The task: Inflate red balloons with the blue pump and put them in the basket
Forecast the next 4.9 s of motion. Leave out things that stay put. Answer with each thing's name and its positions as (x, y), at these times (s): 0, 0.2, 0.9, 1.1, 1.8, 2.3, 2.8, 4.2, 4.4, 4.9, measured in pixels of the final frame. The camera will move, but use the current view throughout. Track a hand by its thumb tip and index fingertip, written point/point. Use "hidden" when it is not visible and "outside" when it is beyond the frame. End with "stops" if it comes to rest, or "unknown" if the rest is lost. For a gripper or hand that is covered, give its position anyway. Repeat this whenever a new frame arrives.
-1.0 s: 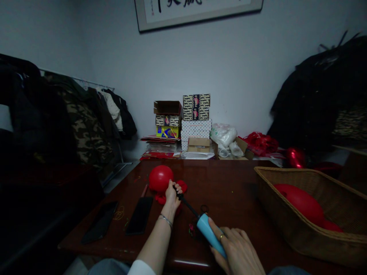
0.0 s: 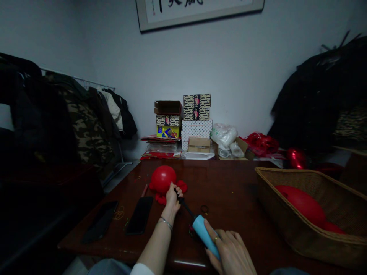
red balloon: (163, 179) (161, 178) (169, 178) (172, 178) (166, 175) (166, 176) (174, 177) (171, 178) stops
blue hand pump: (202, 229) (206, 234) (196, 214) (195, 213) (205, 229) (205, 228) (196, 213) stops
left hand: (173, 181)/(175, 187) (171, 179)/(173, 185) (179, 180)/(181, 188) (181, 181)/(183, 189) (175, 178)/(176, 184) (174, 178)/(175, 183) (182, 181)/(184, 188) stops
right hand: (213, 249)/(206, 223) (219, 257)/(210, 231) (204, 227)/(199, 207) (202, 226)/(198, 205) (216, 251)/(208, 228) (217, 249)/(208, 226) (202, 225)/(199, 204) (207, 232)/(201, 210) (204, 228)/(199, 207) (205, 229)/(200, 208)

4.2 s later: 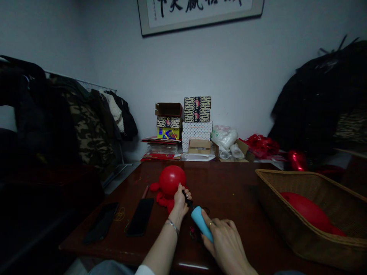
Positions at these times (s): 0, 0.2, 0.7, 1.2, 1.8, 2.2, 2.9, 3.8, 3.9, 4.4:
red balloon: (172, 180) (174, 180) (172, 180) (164, 179) (167, 179) (168, 181) (164, 179) (170, 180) (171, 180) (168, 176)
blue hand pump: (200, 219) (198, 216) (198, 217) (205, 230) (204, 226) (198, 220) (209, 235) (201, 220) (199, 217) (202, 223)
left hand: (181, 182)/(183, 189) (183, 184)/(185, 191) (182, 183)/(185, 190) (175, 180)/(179, 186) (179, 184)/(181, 188) (179, 186)/(182, 190) (174, 181)/(177, 186) (180, 184)/(184, 190) (181, 184)/(184, 191) (177, 180)/(180, 186)
right hand: (209, 234)/(203, 212) (205, 230)/(201, 208) (206, 231)/(202, 210) (216, 250)/(207, 225) (215, 243)/(207, 219) (207, 234)/(200, 212) (221, 256)/(212, 229) (210, 234)/(203, 212) (208, 230)/(201, 210) (213, 241)/(206, 217)

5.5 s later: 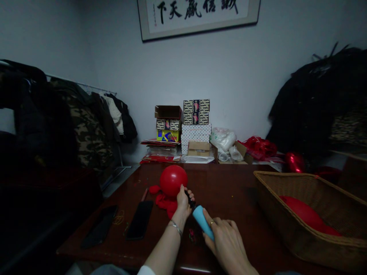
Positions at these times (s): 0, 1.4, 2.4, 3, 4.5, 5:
red balloon: (174, 180) (168, 177) (169, 176) (167, 177) (166, 178) (170, 180)
blue hand pump: (201, 218) (210, 232) (208, 230) (211, 230) (213, 235) (204, 223)
right hand: (211, 232)/(204, 211) (220, 251)/(212, 225) (218, 249)/(211, 224) (221, 249)/(213, 224) (224, 257)/(217, 229) (213, 237)/(207, 215)

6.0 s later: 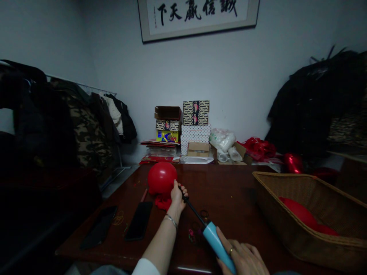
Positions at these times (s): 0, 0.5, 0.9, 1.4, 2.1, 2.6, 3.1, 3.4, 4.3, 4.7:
red balloon: (162, 178) (165, 178) (173, 177) (167, 177) (165, 176) (173, 180) (168, 177) (161, 177) (172, 180) (172, 177)
blue hand pump: (213, 235) (208, 228) (201, 215) (206, 227) (212, 233) (200, 216) (206, 228) (212, 236) (202, 220) (205, 225)
left hand: (175, 179)/(180, 185) (179, 180)/(183, 188) (184, 182)/(187, 190) (177, 180)/(181, 187) (176, 179)/(180, 186) (183, 183)/(187, 191) (177, 179)/(181, 186) (174, 178)/(177, 184) (185, 185)/(188, 193) (181, 181)/(185, 189)
right hand: (224, 258)/(217, 231) (218, 244)/(211, 220) (209, 227)/(204, 207) (215, 244)/(209, 220) (223, 255)/(215, 228) (208, 230)/(203, 210) (215, 246)/(209, 220) (225, 262)/(218, 231) (210, 232)/(205, 212) (214, 243)/(208, 218)

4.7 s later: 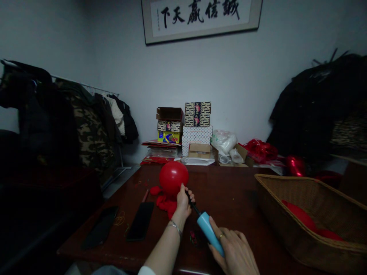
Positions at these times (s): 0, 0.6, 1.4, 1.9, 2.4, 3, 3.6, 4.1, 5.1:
blue hand pump: (207, 227) (214, 238) (203, 221) (211, 235) (213, 235) (202, 222) (214, 239) (214, 237) (210, 231)
right hand: (216, 245)/(210, 219) (226, 262)/(218, 233) (211, 235)/(207, 214) (222, 257)/(215, 229) (223, 257)/(217, 229) (209, 236)/(205, 215) unknown

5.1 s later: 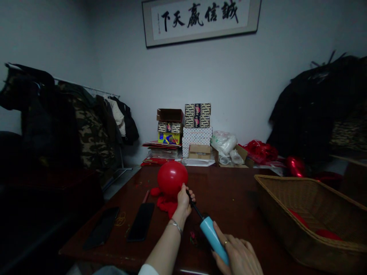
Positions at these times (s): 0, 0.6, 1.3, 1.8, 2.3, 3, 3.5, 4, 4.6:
blue hand pump: (210, 231) (214, 235) (205, 225) (218, 240) (213, 235) (207, 226) (220, 244) (215, 235) (203, 220)
right hand: (219, 251)/(213, 225) (224, 256)/(218, 229) (214, 239)/(209, 218) unknown

